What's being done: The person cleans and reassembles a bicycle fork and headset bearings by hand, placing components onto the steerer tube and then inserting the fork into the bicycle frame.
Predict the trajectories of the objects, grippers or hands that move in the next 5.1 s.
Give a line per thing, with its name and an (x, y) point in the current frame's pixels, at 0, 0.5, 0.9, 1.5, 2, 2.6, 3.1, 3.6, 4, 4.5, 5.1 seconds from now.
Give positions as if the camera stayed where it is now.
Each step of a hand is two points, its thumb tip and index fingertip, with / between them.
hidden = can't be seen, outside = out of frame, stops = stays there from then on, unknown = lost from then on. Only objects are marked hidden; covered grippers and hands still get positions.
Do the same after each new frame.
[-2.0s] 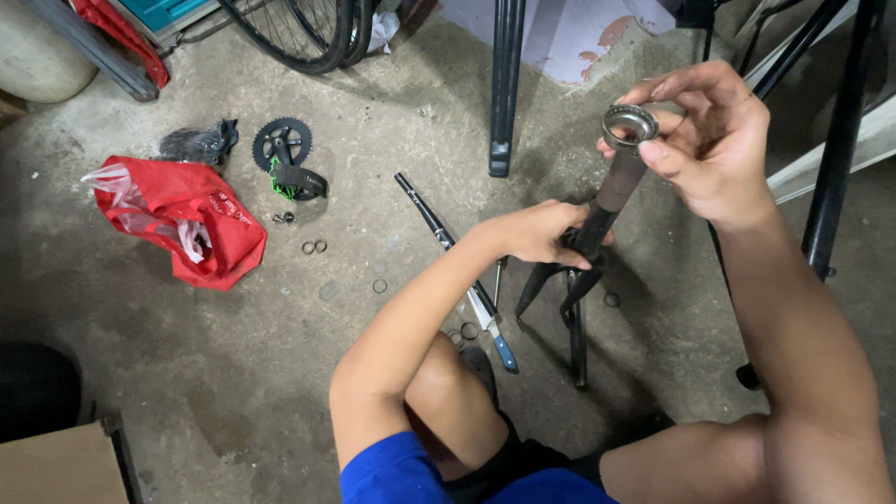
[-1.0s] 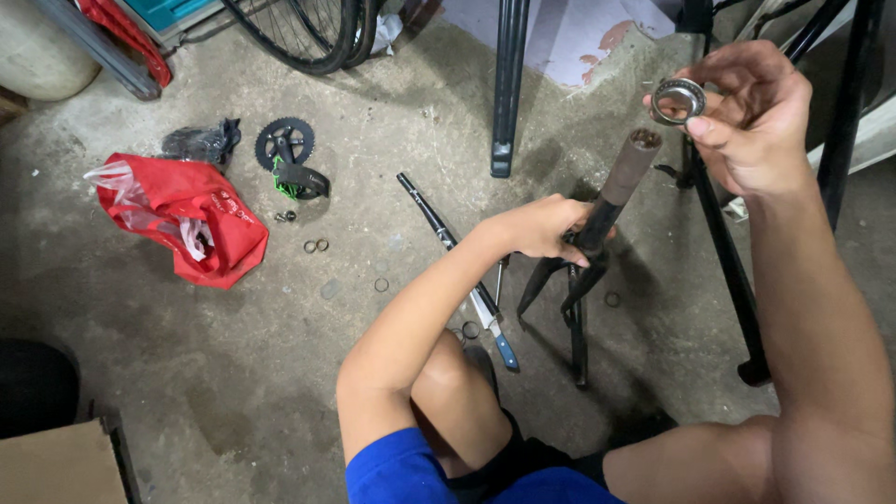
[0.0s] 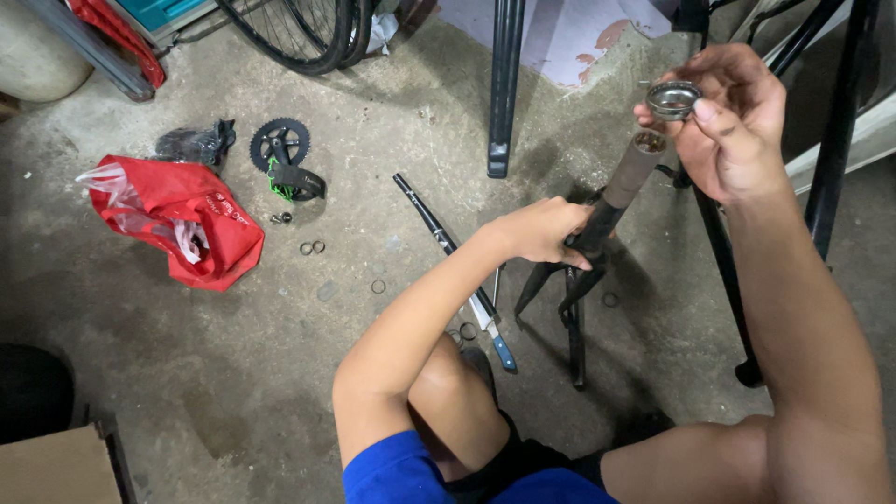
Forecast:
silver headset bearing cup: (673, 99) (668, 112) (674, 111) (700, 99) (696, 94) (688, 112) (672, 147) (667, 158) (663, 159) stops
left hand: (587, 272)/(608, 232) (589, 272)/(610, 231) (586, 273)/(608, 232) (590, 274)/(611, 231) (590, 272)/(611, 231) (589, 272)/(607, 232) (589, 276)/(600, 237) (590, 280)/(613, 241) (585, 281)/(606, 228) (662, 190)/(654, 136) (655, 187)/(649, 146)
right hand: (702, 105)/(698, 77) (700, 121)/(689, 88) (704, 122)/(696, 83) (749, 84)/(703, 92) (726, 70)/(698, 91) (719, 91)/(695, 101) (696, 112)/(668, 128) (689, 127)/(669, 136) (689, 126)/(672, 136) (695, 132)/(679, 140) (690, 138)/(670, 149)

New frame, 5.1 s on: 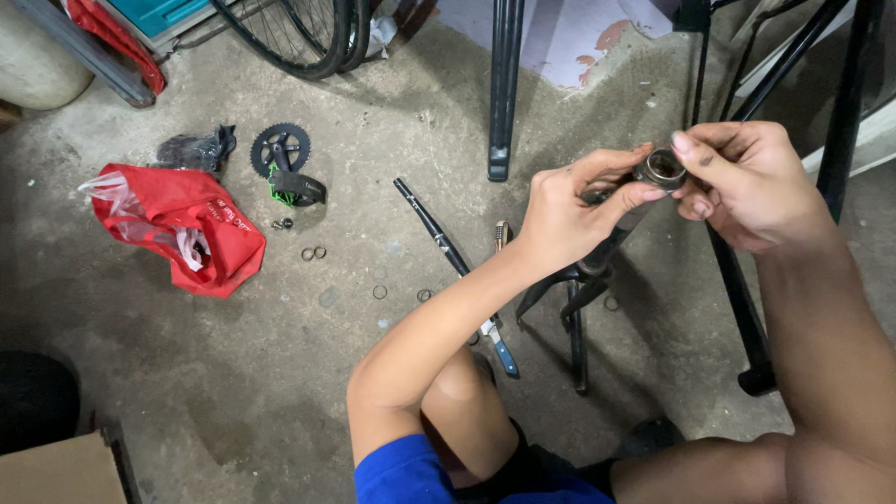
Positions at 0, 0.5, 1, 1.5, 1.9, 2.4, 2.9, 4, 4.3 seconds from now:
black bicycle fork: (594, 260) (590, 262) (593, 268) (588, 266) (594, 280) (594, 284) (595, 282) (436, 222) (387, 222)
silver headset bearing cup: (662, 169) (660, 169) (691, 143) (745, 102) (748, 116) (745, 120) (743, 119) (555, 176) (515, 257)
left hand: (651, 192)/(645, 151) (648, 197)/(646, 140) (657, 209)/(653, 147) (662, 204)/(670, 167) (665, 227)/(673, 208) (644, 262)/(676, 227) (636, 268)/(652, 241) (467, 164)/(452, 188) (401, 176)/(392, 192)
right hand: (686, 141)/(667, 152) (685, 142)/(664, 148) (726, 112)/(707, 140) (780, 82)/(771, 128) (787, 92)/(762, 114) (785, 97)/(758, 113) (782, 96)/(754, 115) (564, 167)/(564, 178) (517, 260)/(524, 257)

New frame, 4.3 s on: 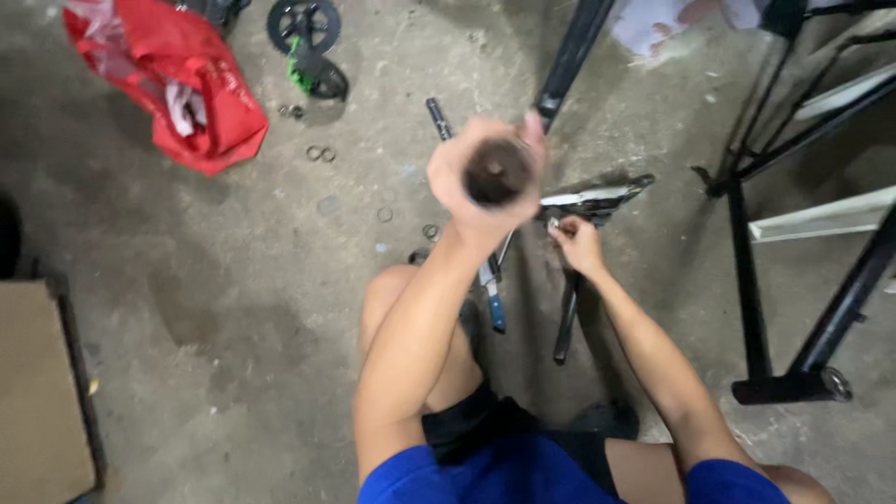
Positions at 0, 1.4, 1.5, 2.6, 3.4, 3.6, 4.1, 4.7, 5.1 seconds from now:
black bicycle fork: (496, 179) (418, 140) (418, 139) (433, 133) (631, 180) (679, 207) (710, 247) (725, 260) (719, 268)
silver headset bearing cup: (556, 227) (522, 262) (510, 265) (541, 268) stops
black headset bearing cup: hidden hidden hidden (460, 258) (766, 204) (825, 223) outside (867, 231) (807, 244)
left hand: (530, 125)/(515, 144) (438, 108)/(434, 113) (438, 106)/(434, 109) (457, 114)/(442, 100) (677, 168)/(668, 140) (724, 211)/(713, 197) (754, 255)/(748, 246) (763, 274)/(757, 257) (747, 294)/(753, 257)
right hand: (553, 230)/(560, 227) (512, 272)/(516, 257) (499, 274)/(503, 262) (443, 269)/(441, 247) (782, 238)/(780, 188) (853, 259)/(845, 206) outside (850, 271)/(846, 206) (807, 274)/(832, 180)

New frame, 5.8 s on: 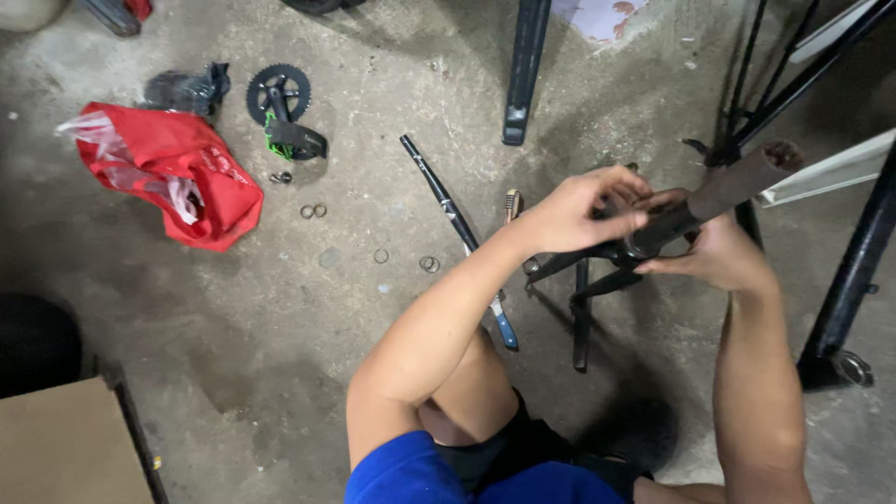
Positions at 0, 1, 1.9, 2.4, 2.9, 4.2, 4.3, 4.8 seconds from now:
black bicycle fork: (630, 249) (628, 239) (699, 321) (675, 359) (700, 349) (698, 343) (701, 341) (674, 336)
black headset bearing cup: (640, 244) (634, 235) (702, 317) (679, 356) (703, 346) (701, 339) (704, 337) (675, 333)
black bicycle frame: (868, 238) (868, 238) (874, 192) outside outside outside outside (877, 113)
left hand: (638, 224)/(644, 195) (639, 264)/(643, 221) (730, 345)/(721, 307) (695, 384)/(690, 353) (720, 373)/(698, 354) (732, 371)/(697, 352) (732, 368)/(698, 348) (698, 358)/(669, 340)
right hand: (638, 270)/(646, 208) (746, 280)/(797, 222) (828, 294)/(786, 293) outside/(868, 233) outside outside/(879, 125) outside/(863, 142) (846, 195)/(789, 183)

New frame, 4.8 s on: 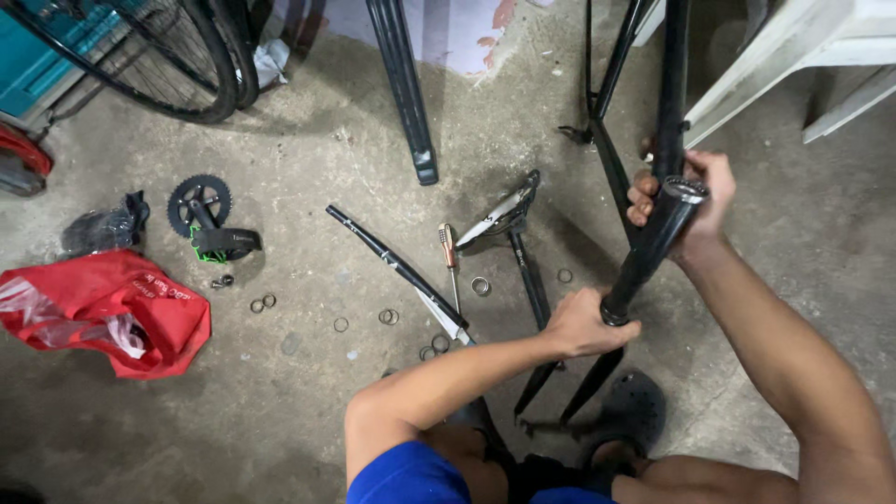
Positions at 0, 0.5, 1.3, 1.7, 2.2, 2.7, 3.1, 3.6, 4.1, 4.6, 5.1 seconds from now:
black bicycle fork: (613, 314) (603, 318) (601, 323) (603, 327) (602, 323) (602, 323) (602, 331) (561, 364) (375, 214) (310, 187) (295, 213)
black headset bearing cup: (613, 311) (604, 315) (602, 320) (604, 324) (604, 321) (603, 320) (604, 328) (562, 361) (373, 212) (306, 184) (281, 217)
black bicycle frame: (673, 84) (671, 90) (666, 108) (666, 110) (669, 98) (662, 95) (674, 86) (715, 86) (633, 115) (633, 116) (636, 129)
left hand: (637, 328)/(612, 319) (623, 334)/(605, 321) (626, 339)/(604, 326) (627, 342)/(605, 331) (623, 338)/(606, 324) (626, 337)/(604, 327) (620, 352)/(598, 341) (580, 381)/(562, 362) (405, 194)/(393, 214) (321, 158)/(317, 177) (284, 193)/(296, 205)
right hand: (692, 151)/(647, 154) (682, 164)/(638, 154) (685, 167)/(643, 165) (685, 166)/(637, 161) (685, 168)/(637, 160) (692, 161)/(636, 161) (706, 132)/(654, 145) (757, 91)/(709, 108) (642, 200)/(624, 199) (650, 196)/(627, 193) (671, 175)/(648, 159)

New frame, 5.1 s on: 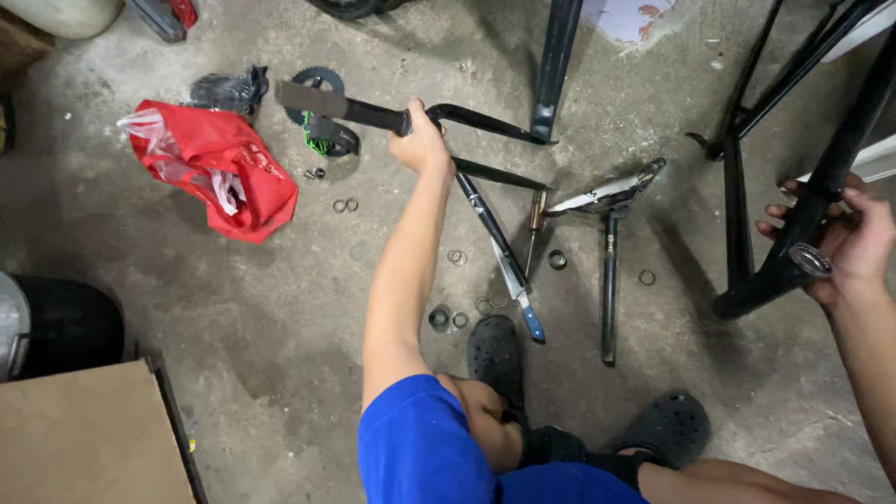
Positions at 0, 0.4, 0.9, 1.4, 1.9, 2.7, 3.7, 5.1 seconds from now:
black bicycle fork: (417, 123) (423, 126) (433, 137) (458, 152) (466, 164) (485, 141) (527, 143) (580, 157)
black headset bearing cup: (403, 123) (411, 124) (420, 136) (441, 151) (448, 165) (471, 140) (514, 144) (568, 156)
black bicycle frame: (850, 133) (798, 127) (798, 127) (798, 127) (798, 127) (798, 127) (798, 127) (889, 134)
blue-handled knife: (519, 294) (519, 294) (519, 294) (519, 294) (519, 294) (503, 262) (513, 285) (513, 285)
black straight handlebar: (483, 213) (483, 213) (483, 213) (483, 213) (480, 201) (476, 206) (464, 198) (464, 198)
left hand: (414, 99)/(420, 114) (417, 98)/(425, 114) (424, 111)/(434, 126) (446, 128)/(456, 142) (446, 144)/(449, 157) (471, 122)/(475, 136) (522, 129)/(531, 153) (815, 298)/(798, 258)
right hand: (848, 199)/(820, 175) outside (563, 310)/(570, 293) (519, 270)/(522, 270) (518, 274)/(522, 272) (490, 274)/(501, 255) (570, 327)/(573, 317) (727, 228)/(729, 218)

